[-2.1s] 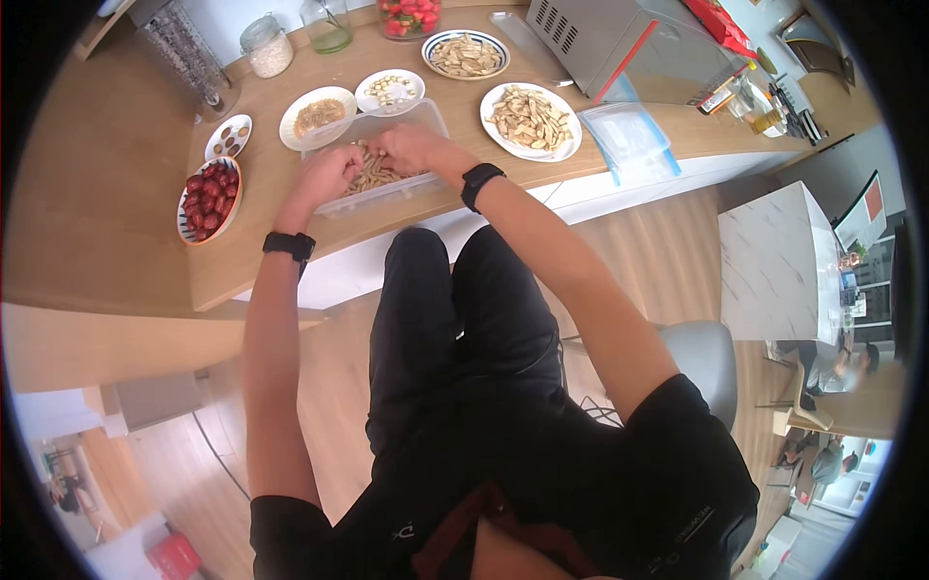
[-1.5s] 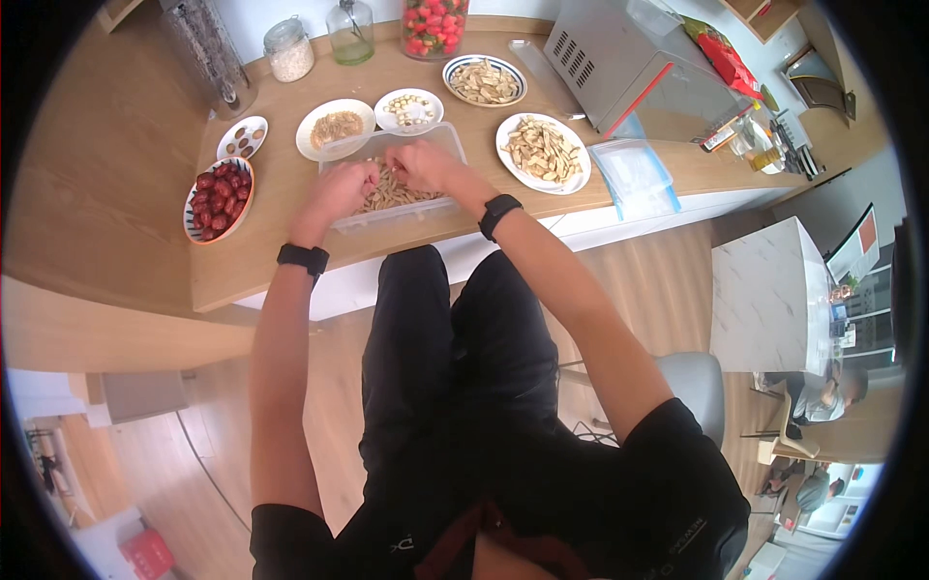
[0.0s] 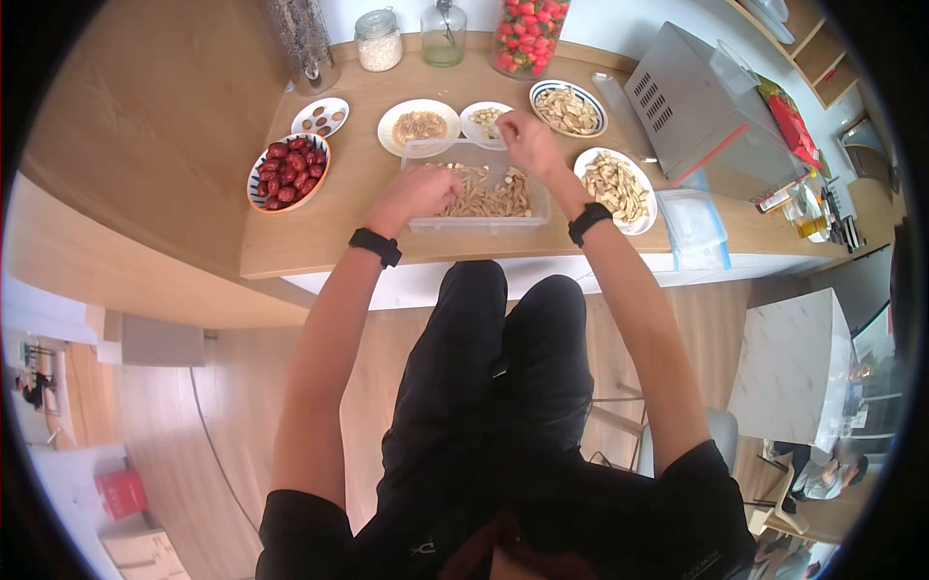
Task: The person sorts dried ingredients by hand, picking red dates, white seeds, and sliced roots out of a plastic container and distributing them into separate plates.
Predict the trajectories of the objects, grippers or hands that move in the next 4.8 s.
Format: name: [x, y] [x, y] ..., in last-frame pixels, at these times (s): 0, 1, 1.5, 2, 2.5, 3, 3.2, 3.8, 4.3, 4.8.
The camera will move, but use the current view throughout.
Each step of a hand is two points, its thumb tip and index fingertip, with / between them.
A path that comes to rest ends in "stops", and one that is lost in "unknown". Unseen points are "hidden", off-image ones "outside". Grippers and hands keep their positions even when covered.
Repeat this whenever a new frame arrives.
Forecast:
left hand: [446, 196]/[450, 193] [442, 196]/[447, 191] [456, 187]/[455, 186] [464, 172]/[451, 179] [460, 151]/[458, 147] [453, 148]/[452, 146] stops
right hand: [507, 125]/[503, 122] [504, 186]/[504, 178] [501, 180]/[501, 174] [499, 183]/[498, 173] [495, 178]/[498, 172] [498, 176]/[499, 169] [499, 177]/[497, 170] [498, 168]/[496, 161] [512, 107]/[512, 100] [500, 124]/[506, 130]

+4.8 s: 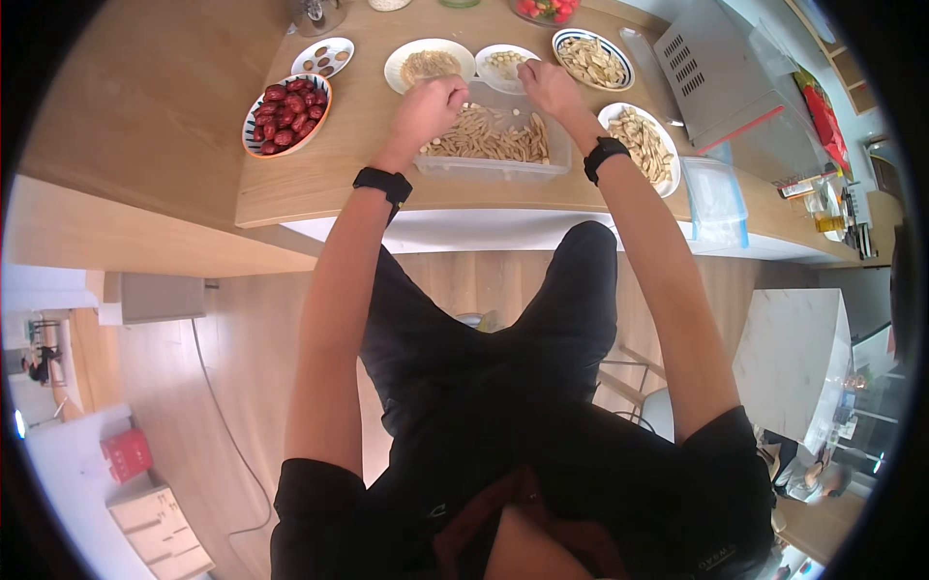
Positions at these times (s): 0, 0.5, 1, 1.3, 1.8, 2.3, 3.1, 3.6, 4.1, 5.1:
left hand: [463, 92]/[462, 93] [455, 103]/[461, 101] [447, 126]/[457, 116] [451, 124]/[451, 121] [456, 121]/[457, 118] [451, 125]/[462, 119] [457, 131]/[463, 126] [473, 113]/[477, 108] [471, 111]/[475, 110] [434, 52]/[444, 47]
right hand: [519, 67]/[525, 74] [491, 85]/[515, 91] [492, 86]/[513, 84] [511, 75]/[509, 68] [518, 120]/[510, 113] [528, 53]/[526, 47] [532, 55]/[531, 57] [532, 57]/[533, 59] [532, 56]/[532, 58] [479, 77]/[502, 93]

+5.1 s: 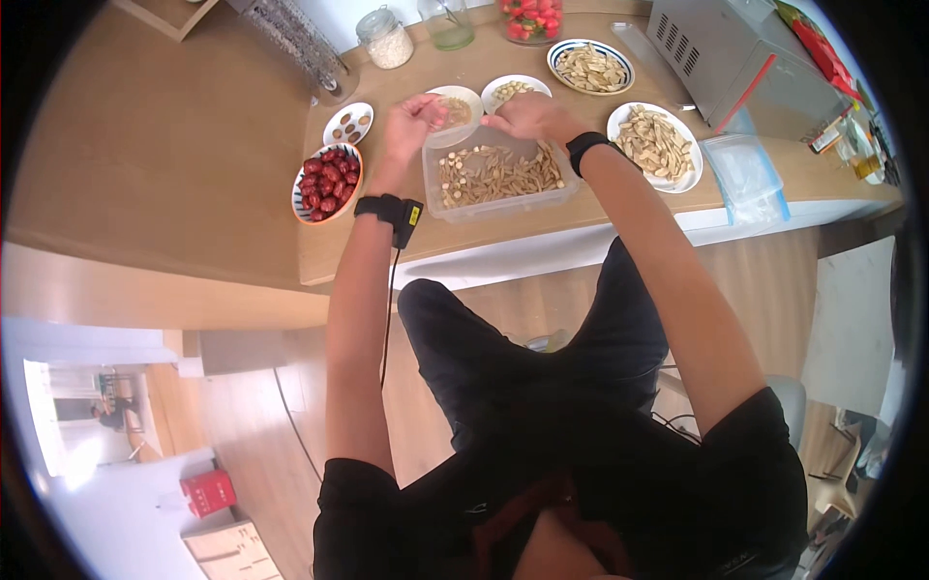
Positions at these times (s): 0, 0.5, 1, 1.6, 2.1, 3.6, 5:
left hand: [436, 105]/[444, 97] [455, 120]/[459, 113] [469, 176]/[471, 173] [469, 174]/[468, 170] [470, 163]/[478, 154] [477, 173]/[481, 169] [489, 167]/[494, 166]
right hand: [482, 119]/[510, 126] [483, 122]/[511, 124] [483, 121]/[509, 122] [523, 178]/[520, 170] [516, 165]/[509, 162] [509, 159]/[507, 157] [504, 167]/[502, 162]

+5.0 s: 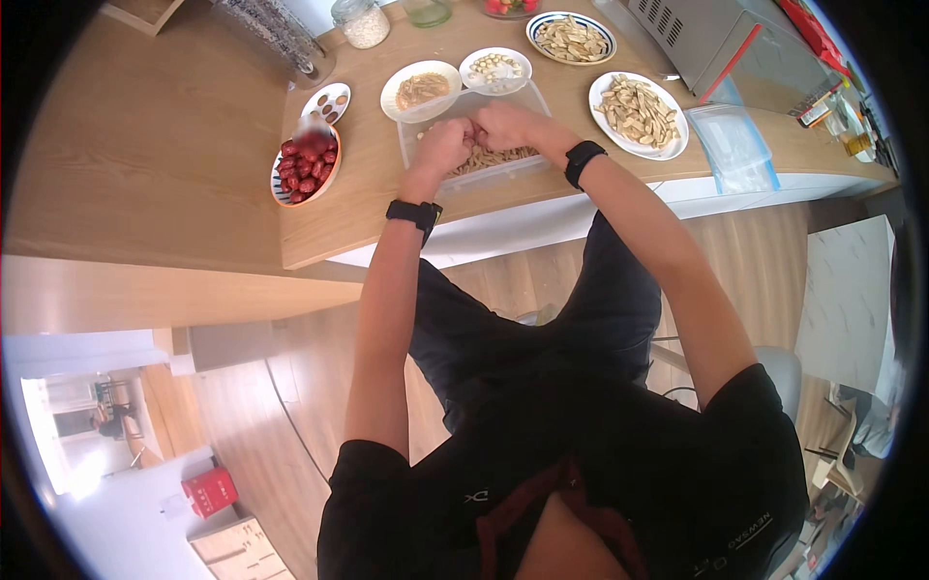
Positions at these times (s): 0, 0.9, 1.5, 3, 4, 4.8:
left hand: [468, 139]/[473, 137] [475, 125]/[476, 117] [457, 119]/[457, 116] [447, 148]/[447, 143] [457, 144]/[452, 141] [459, 140]/[452, 137]
right hand: [483, 138]/[482, 133] [470, 113]/[467, 107] [479, 133]/[477, 126] [474, 130]/[474, 121] [472, 138]/[470, 129] [468, 138]/[467, 132]

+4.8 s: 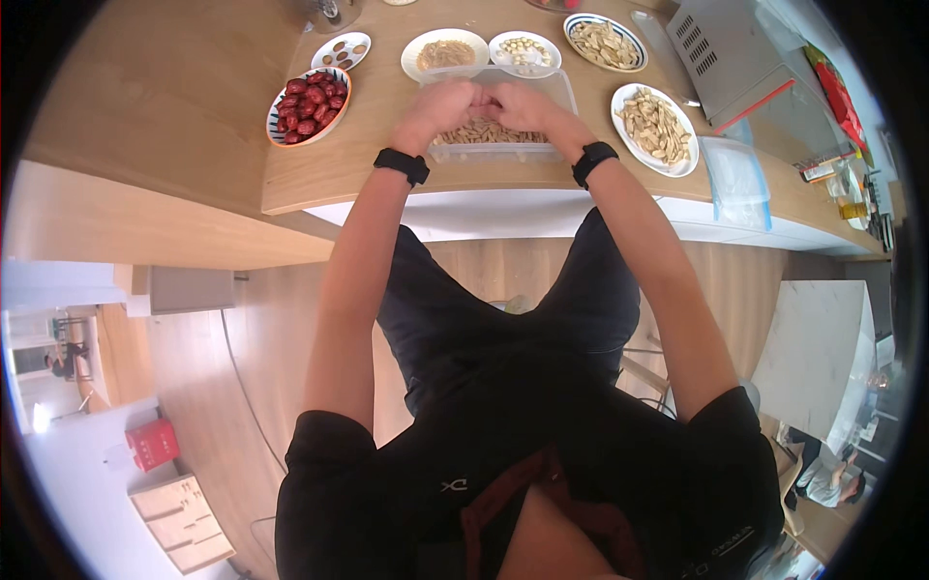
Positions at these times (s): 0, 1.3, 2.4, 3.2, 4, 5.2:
left hand: [477, 111]/[471, 107] [470, 118]/[470, 114] [475, 98]/[478, 91] [464, 124]/[468, 116] [475, 101]/[479, 92] [476, 135]/[473, 126]
right hand: [486, 111]/[485, 105] [496, 126]/[495, 117] [491, 111]/[488, 101] [499, 123]/[495, 119] [490, 109]/[492, 102] [442, 37]/[436, 42]

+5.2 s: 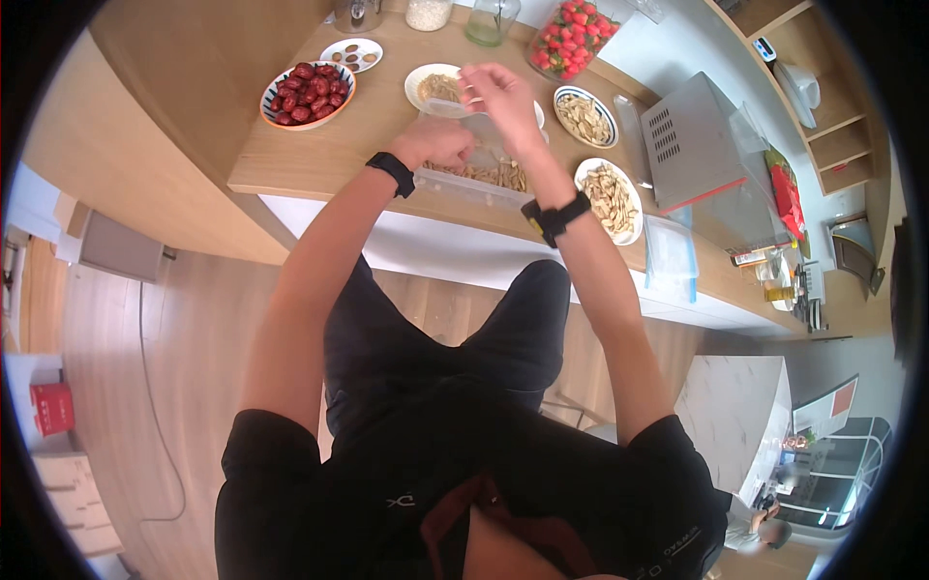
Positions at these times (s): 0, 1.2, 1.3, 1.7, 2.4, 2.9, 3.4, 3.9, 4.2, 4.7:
bunch of thin tan root pieces: hidden [480, 143] [480, 143] hidden hidden [478, 150] [476, 151] [477, 150] [479, 140] [481, 69]
left hand: [455, 170]/[454, 161] [457, 163]/[454, 154] [454, 163]/[450, 156] [448, 153]/[453, 151] [446, 152]/[448, 150] [448, 151]/[450, 149] [450, 151]/[451, 146] [462, 145]/[463, 141] [467, 141]/[469, 133] [455, 156]/[457, 155]
right hand: [469, 73]/[460, 76] [488, 156]/[490, 149] [489, 162]/[488, 149] [483, 149]/[476, 136] [483, 151]/[481, 148] [480, 154]/[472, 148] [481, 153]/[474, 150] [478, 154]/[473, 148] [480, 148]/[475, 143] [484, 133]/[479, 125]

